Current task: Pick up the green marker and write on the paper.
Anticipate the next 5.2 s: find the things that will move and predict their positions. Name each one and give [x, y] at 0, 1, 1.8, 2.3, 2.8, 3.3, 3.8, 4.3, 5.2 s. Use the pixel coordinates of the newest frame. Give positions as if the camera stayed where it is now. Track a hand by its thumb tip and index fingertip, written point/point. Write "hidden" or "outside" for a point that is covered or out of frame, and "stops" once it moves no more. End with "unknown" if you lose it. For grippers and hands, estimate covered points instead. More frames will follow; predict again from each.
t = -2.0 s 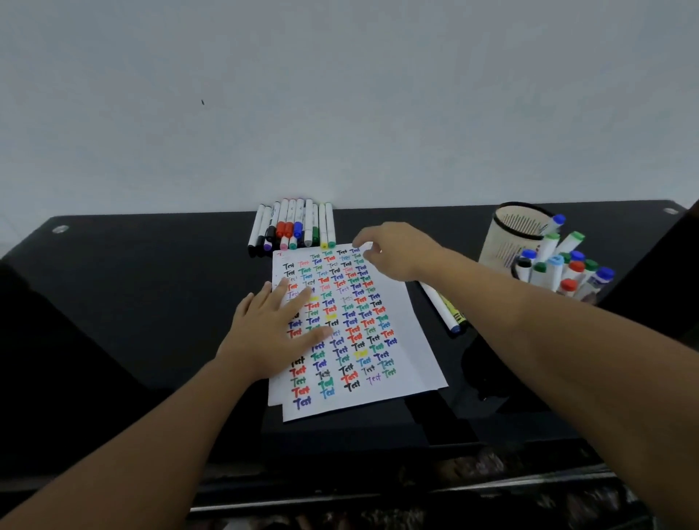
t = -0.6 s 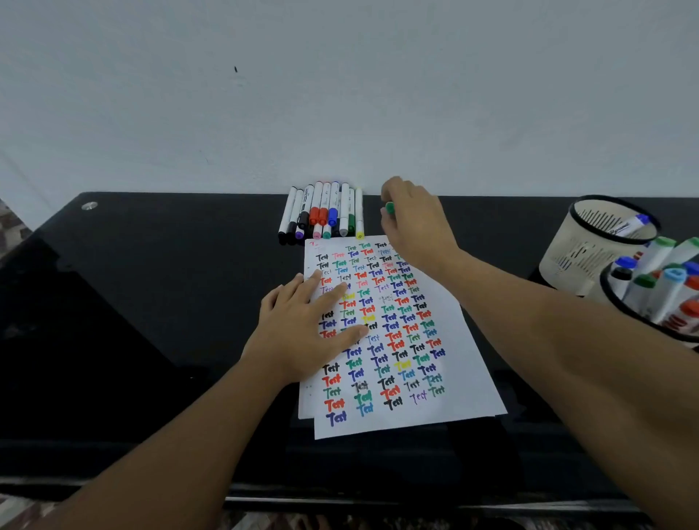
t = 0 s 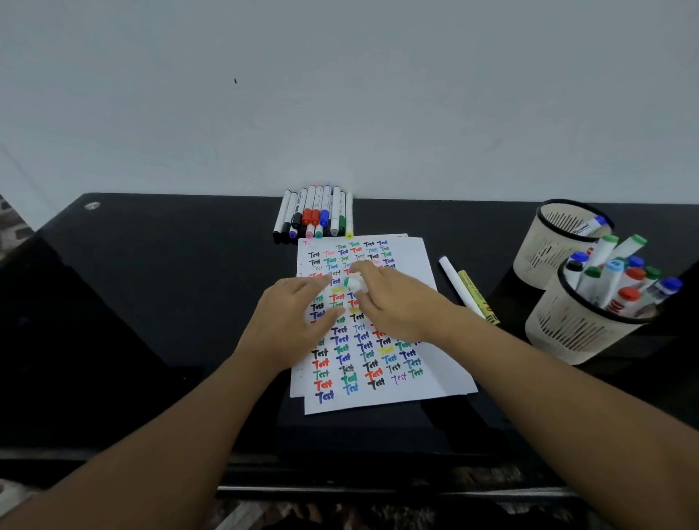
white marker with green end: [357, 283] [347, 305] [437, 329] [485, 352] [489, 345] [490, 344] [486, 342] [483, 342] [489, 344]
white cap with green tip: [352, 282] [340, 305] stops
left hand: [339, 309]/[327, 273] [335, 309]/[334, 300] [369, 337]/[380, 290] [380, 350]/[371, 306] stops
right hand: [358, 289]/[352, 270] [352, 304]/[350, 296] [435, 324]/[437, 307] [437, 341]/[442, 336] [443, 336]/[440, 340] [445, 337]/[443, 343] [440, 337]/[437, 341] [441, 337]/[438, 341] [446, 338]/[444, 345]

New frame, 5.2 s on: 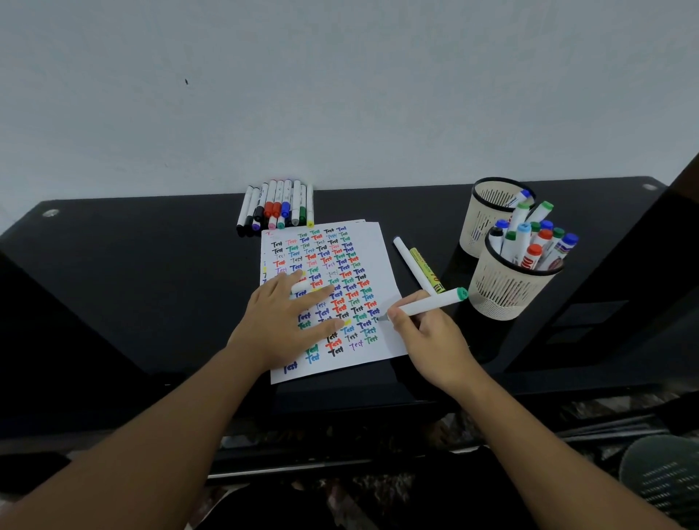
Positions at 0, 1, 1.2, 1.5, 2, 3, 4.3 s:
white marker with green end: [427, 304] [428, 304] [429, 303] [430, 303] [386, 299] [347, 286] [397, 230]
left hand: [336, 320]/[330, 285] [337, 320]/[330, 285] [336, 319]/[330, 285] [326, 305]/[317, 262] [294, 290]/[298, 278] [302, 290]/[307, 276] [322, 302]/[302, 273]
right hand: [394, 305]/[393, 312] [397, 304]/[397, 310] [398, 304]/[397, 309] [396, 301]/[396, 304] [400, 305]/[376, 262] [350, 289]/[341, 278] [382, 220]/[362, 205]

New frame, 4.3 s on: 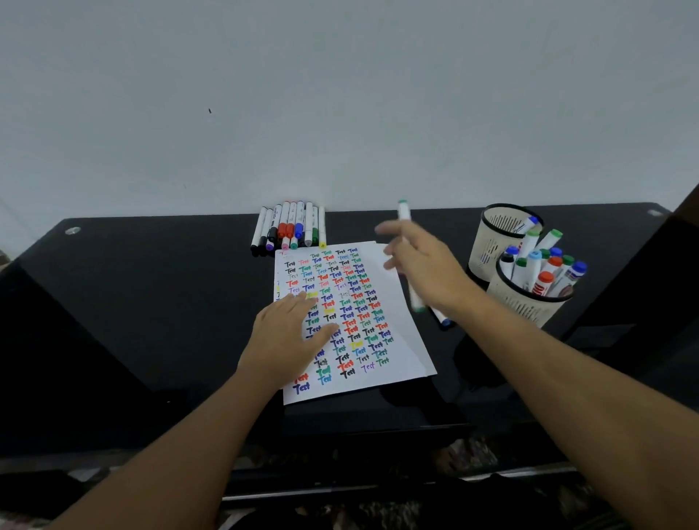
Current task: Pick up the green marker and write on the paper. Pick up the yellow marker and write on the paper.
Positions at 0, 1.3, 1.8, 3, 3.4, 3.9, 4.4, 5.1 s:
white marker with green end: [410, 255] [504, 189] [500, 216] stops
white marker with yellow end: [322, 226] [322, 226] [322, 226] [323, 223] [338, 218] [332, 293] [320, 307] [359, 289]
white cap with yellow tip: [322, 242] [322, 242] [322, 242] [330, 239] [336, 217] [327, 293] [313, 307] [315, 309]
left hand: [335, 323]/[314, 294] [332, 323]/[314, 295] [324, 319]/[306, 282] [323, 318]/[307, 282] [322, 317]/[306, 282] [316, 313]/[304, 278] [309, 312]/[308, 301] [310, 317]/[309, 304]
right hand: [395, 245]/[376, 230] [483, 186]/[494, 185] [367, 239]/[360, 234] [324, 246]/[323, 239] [340, 222]/[339, 214] [334, 297]/[333, 292] [326, 307]/[332, 308] [369, 285]/[348, 274]

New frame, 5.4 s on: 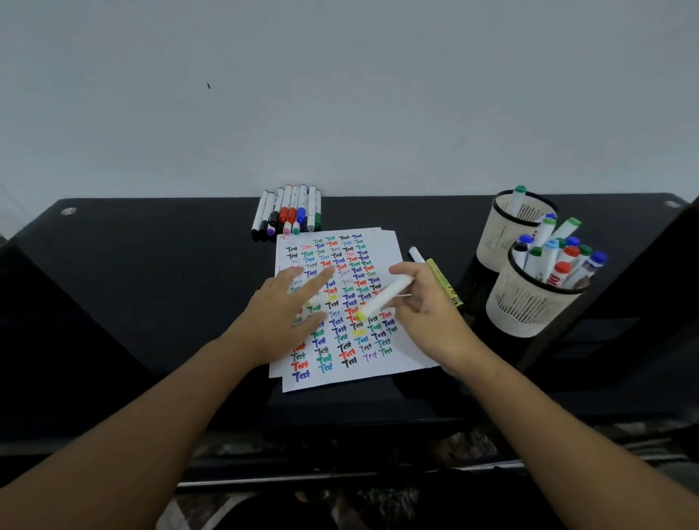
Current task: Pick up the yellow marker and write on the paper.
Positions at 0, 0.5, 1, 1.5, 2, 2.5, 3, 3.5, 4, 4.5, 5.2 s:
white marker with yellow end: [384, 297] [446, 323] [454, 321] [451, 319] [449, 318] [457, 318] [456, 317] [456, 317] [459, 316] [459, 324] [373, 291]
left hand: [326, 313]/[330, 266] [353, 339]/[348, 297] [353, 338]/[348, 297] [353, 339]/[347, 297] [352, 338]/[348, 297] [353, 337]/[347, 298] [353, 338]/[348, 298] [352, 338]/[347, 298] [353, 338]/[347, 298] [325, 302]/[309, 266] [311, 297]/[310, 283]
right hand: [395, 305]/[386, 275] [406, 319]/[404, 315] [410, 323]/[411, 326] [410, 323]/[409, 327] [412, 321]/[410, 325] [415, 321]/[414, 326] [417, 321]/[417, 327] [417, 320]/[418, 328] [419, 318]/[419, 325] [418, 313]/[414, 309] [369, 296]/[369, 268]

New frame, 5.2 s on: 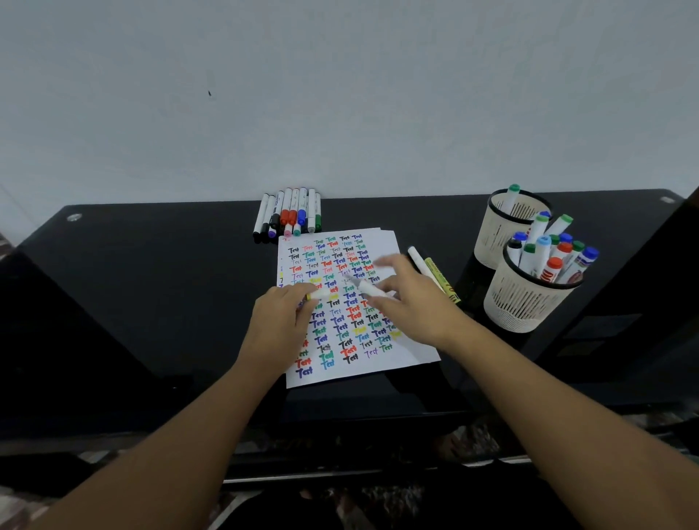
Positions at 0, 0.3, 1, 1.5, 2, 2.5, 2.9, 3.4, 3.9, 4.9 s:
white marker with yellow end: [374, 290] [370, 294] [355, 304] [363, 277] [372, 249] [392, 217] [493, 143] [512, 165] [522, 180] [541, 210]
white cap with yellow tip: [319, 294] [323, 294] [334, 304] [343, 283] [352, 260] [362, 237] [478, 181] hidden hidden hidden
left hand: [312, 297]/[312, 283] [315, 298]/[316, 282] [325, 309]/[329, 293] [335, 309]/[312, 271] [337, 311]/[319, 282] [337, 311]/[320, 283] [336, 311]/[319, 282] [336, 311]/[319, 283] [338, 312]/[320, 284] [316, 303]/[301, 271]
right hand: [369, 294]/[369, 267] [368, 293]/[359, 280] [359, 304]/[348, 301] [356, 281]/[332, 252] [380, 270]/[353, 251] [392, 219]/[394, 213] [480, 156]/[497, 154] [504, 172]/[515, 178] [479, 159]/[481, 161] [319, 236]/[299, 223]

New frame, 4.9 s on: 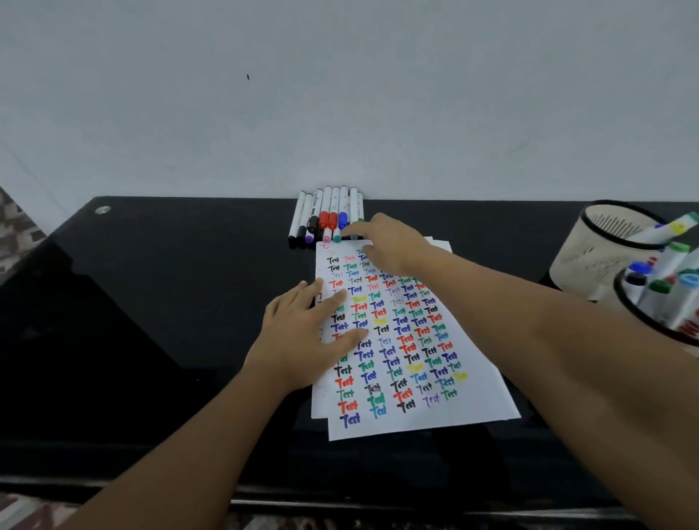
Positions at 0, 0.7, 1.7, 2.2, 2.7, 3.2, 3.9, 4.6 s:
white marker with gray end: [354, 209] [381, 222] [381, 313] [363, 321] [402, 305] [496, 356] [559, 387] [552, 384]
white cap with gray tip: hidden [375, 216] [376, 311] [355, 318] [354, 319] [357, 325] [362, 334] [362, 334]
left hand: [362, 330]/[343, 287] [363, 330]/[344, 287] [359, 329]/[347, 287] [351, 327]/[350, 311] [352, 330]/[348, 316] [403, 379]/[400, 305] [405, 387]/[395, 326] [405, 388]/[394, 326]
right hand: [364, 244]/[341, 228] [377, 224]/[372, 211] [389, 312]/[382, 299] [368, 319]/[370, 317] [404, 308]/[386, 284] [469, 342]/[474, 326] [490, 376]/[490, 381] [485, 376]/[489, 382]

